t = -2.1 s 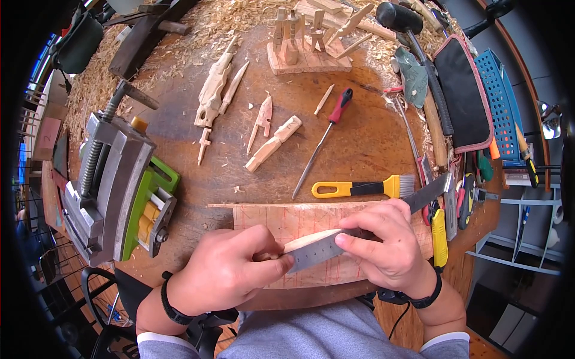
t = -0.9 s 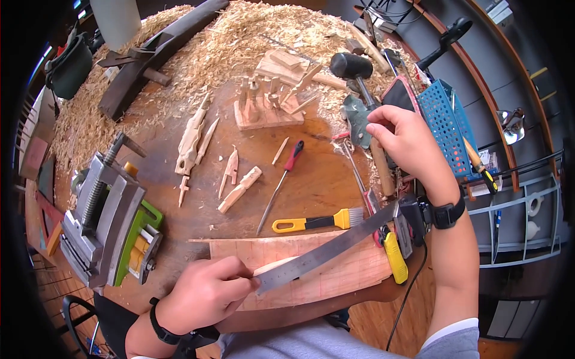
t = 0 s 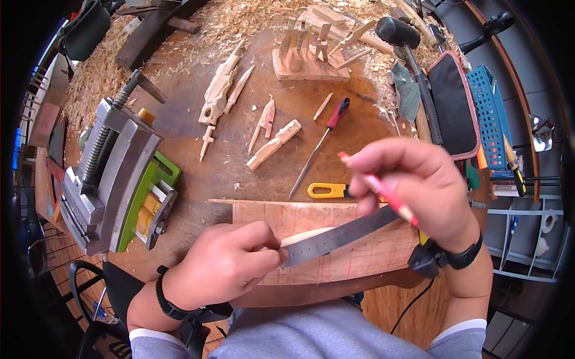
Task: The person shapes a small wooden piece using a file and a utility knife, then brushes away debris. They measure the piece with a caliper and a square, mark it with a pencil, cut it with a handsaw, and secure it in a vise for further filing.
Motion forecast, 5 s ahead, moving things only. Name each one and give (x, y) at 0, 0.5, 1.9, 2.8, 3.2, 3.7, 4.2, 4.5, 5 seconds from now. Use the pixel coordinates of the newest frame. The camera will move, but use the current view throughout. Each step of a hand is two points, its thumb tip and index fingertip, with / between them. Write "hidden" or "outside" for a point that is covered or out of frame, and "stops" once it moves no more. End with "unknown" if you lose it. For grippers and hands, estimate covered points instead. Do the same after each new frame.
small carved wooden sword: (298, 238) (280, 244) (275, 246) (285, 242) (291, 240) (290, 240) (282, 243) (280, 243) (275, 246)
steel try square: (359, 228) (388, 212) (381, 215) (396, 207) (366, 225) (366, 226) (389, 211) (389, 211) (380, 217)
red pencil: (379, 188) (306, 231) (300, 240) (322, 233) (352, 219) (348, 221) (311, 240) (309, 239) (297, 237)
right hand: (376, 188)/(352, 158) (300, 245)/(300, 237) (298, 252)/(295, 241) (318, 241)/(318, 233) (345, 229)/(342, 222) (336, 232)/(335, 223) (305, 251)/(305, 240) (301, 251)/(300, 240) (294, 249)/(296, 242)

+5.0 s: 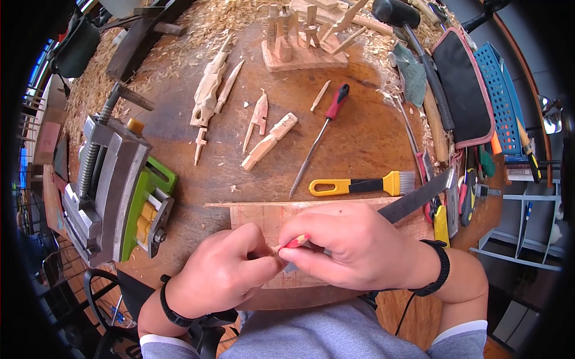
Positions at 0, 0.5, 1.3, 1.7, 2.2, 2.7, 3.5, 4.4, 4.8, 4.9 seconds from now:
small carved wooden sword: (276, 250) (288, 244) (292, 243) (292, 243) (297, 241) (309, 233) (310, 235) (286, 198) (280, 194) (280, 200)
steel try square: (389, 214) (405, 204) (363, 230) (366, 228) (370, 226) (375, 222) (416, 95) (421, 121) stops
red pencil: (294, 242) (324, 236) (344, 226) (351, 224) (400, 204) (379, 192) hidden (322, 190) (322, 190) (342, 185)
left hand: (272, 269)/(276, 266) (273, 267)/(280, 263) (274, 269)/(280, 264) (274, 269)/(280, 264) (273, 268)/(280, 264) (268, 258)/(276, 243) (268, 250)/(266, 242) (274, 222)/(282, 163) (271, 207)/(281, 163) (271, 208)/(281, 158)
right hand: (292, 255)/(294, 247) (316, 246)/(316, 237) (332, 239)/(332, 230) (338, 236)/(338, 227) (384, 220)/(381, 202) (385, 231)/(386, 212) (414, 101)/(418, 85) (318, 229)/(305, 202) (307, 229)/(302, 195) (324, 221)/(318, 187)

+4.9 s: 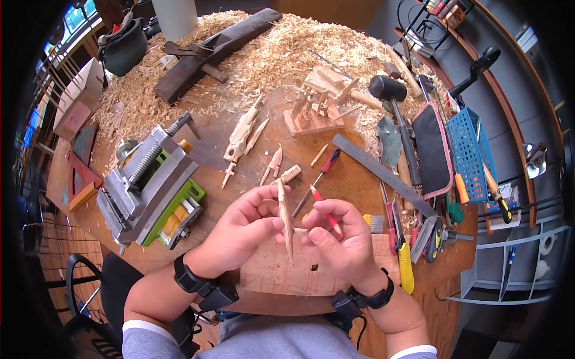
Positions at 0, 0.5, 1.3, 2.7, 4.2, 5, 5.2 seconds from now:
small carved wooden sword: (286, 218) (287, 220) (289, 231) (287, 224) (284, 215) stops
red pencil: (326, 211) (330, 221) (324, 227) (332, 233) (326, 227) stops
left hand: (280, 221)/(290, 192) (281, 223)/(292, 191) (281, 219)/(290, 200) (274, 212)/(283, 197) (276, 219)/(287, 181) (277, 219)/(285, 182) (275, 218)/(282, 183)
right hand: (313, 232)/(311, 211) (329, 224)/(319, 214) (311, 234)/(308, 223) (313, 243)/(306, 223) (306, 244)/(303, 219) stops

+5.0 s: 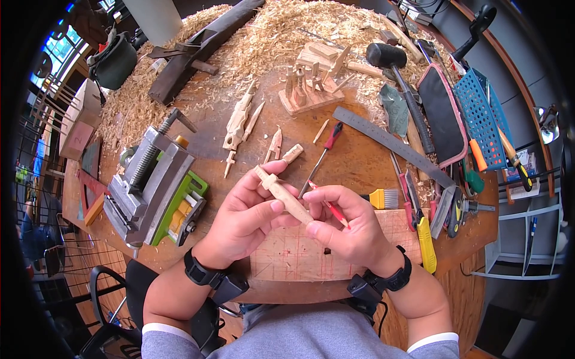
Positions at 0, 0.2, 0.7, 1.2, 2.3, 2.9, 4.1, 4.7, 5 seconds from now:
small carved wooden sword: (286, 197) (285, 198) (285, 198) (287, 198) (282, 199) (284, 204) (290, 217) (288, 219) (282, 216)
red pencil: (331, 206) (330, 205) (334, 205) (340, 197) (324, 212) (334, 207) (335, 210) (345, 202) (321, 196)
left hand: (277, 203)/(283, 163) (274, 202)/(280, 164) (274, 204)/(280, 163) (271, 201)/(277, 176) (268, 195)/(278, 169) (272, 199)/(289, 172) (287, 213)/(298, 179) (282, 210)/(298, 182) (272, 199)/(291, 178)
right hand: (310, 231)/(304, 201) (310, 230)/(305, 201) (313, 230)/(308, 203) (318, 220)/(318, 193) (308, 240)/(301, 206) (322, 215)/(308, 201) (320, 219)/(309, 204) (323, 215)/(316, 211) (319, 214)/(330, 201)

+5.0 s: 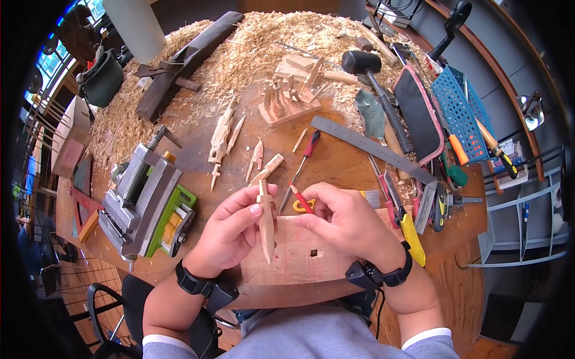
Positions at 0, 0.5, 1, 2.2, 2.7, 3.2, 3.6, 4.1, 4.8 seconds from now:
small carved wooden sword: (266, 222) (274, 223) (296, 233) (292, 228) stops
red pencil: (303, 201) (316, 190) (348, 174) stops
yellow utility knife: (410, 233) (410, 233) (411, 232) (326, 255) (327, 252) (325, 247) (359, 235) (362, 227) (371, 230)
left hand: (256, 206)/(272, 186) (272, 228)/(281, 199) (283, 249)/(284, 240) (283, 246)/(283, 237) (283, 246)/(286, 235) (283, 247)/(286, 236) (285, 247)/(282, 237) stops
right hand: (301, 218)/(310, 205) (334, 204)/(346, 191) (407, 249)/(418, 226) (341, 277)/(326, 242) (344, 277)/(326, 243) (343, 277)/(323, 241) (366, 255)/(365, 219) (379, 246)/(383, 221) (457, 184)/(455, 165)

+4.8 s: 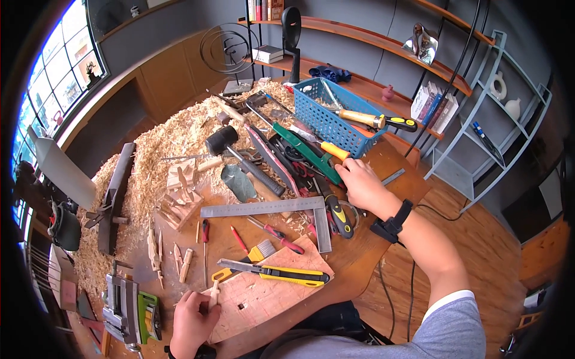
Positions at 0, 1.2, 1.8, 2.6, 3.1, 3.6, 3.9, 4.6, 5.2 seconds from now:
small carved wooden sword: (214, 295) (215, 295) (215, 298) (213, 298) (217, 304) (216, 307) (216, 308) (220, 308) (225, 311)
green hacksaw: (304, 150) (323, 136) (217, 299) (223, 306) (231, 310) (227, 320) (224, 319) (226, 311) (219, 306)
left hand: (217, 310)/(208, 305) (215, 310)/(211, 303) (217, 315)/(214, 304) (215, 314)/(213, 302) (217, 319)/(215, 310) (218, 323)/(216, 314) (219, 321)/(216, 314) (220, 319)/(218, 318) (227, 321)/(224, 321)
right hand: (351, 184)/(339, 169) (369, 194)/(366, 192) (312, 337)/(306, 323) (319, 342)/(312, 329) (326, 350)/(321, 334) (327, 351)/(312, 334) (322, 350)/(305, 333) (321, 347)/(305, 331) (309, 345)/(295, 328)

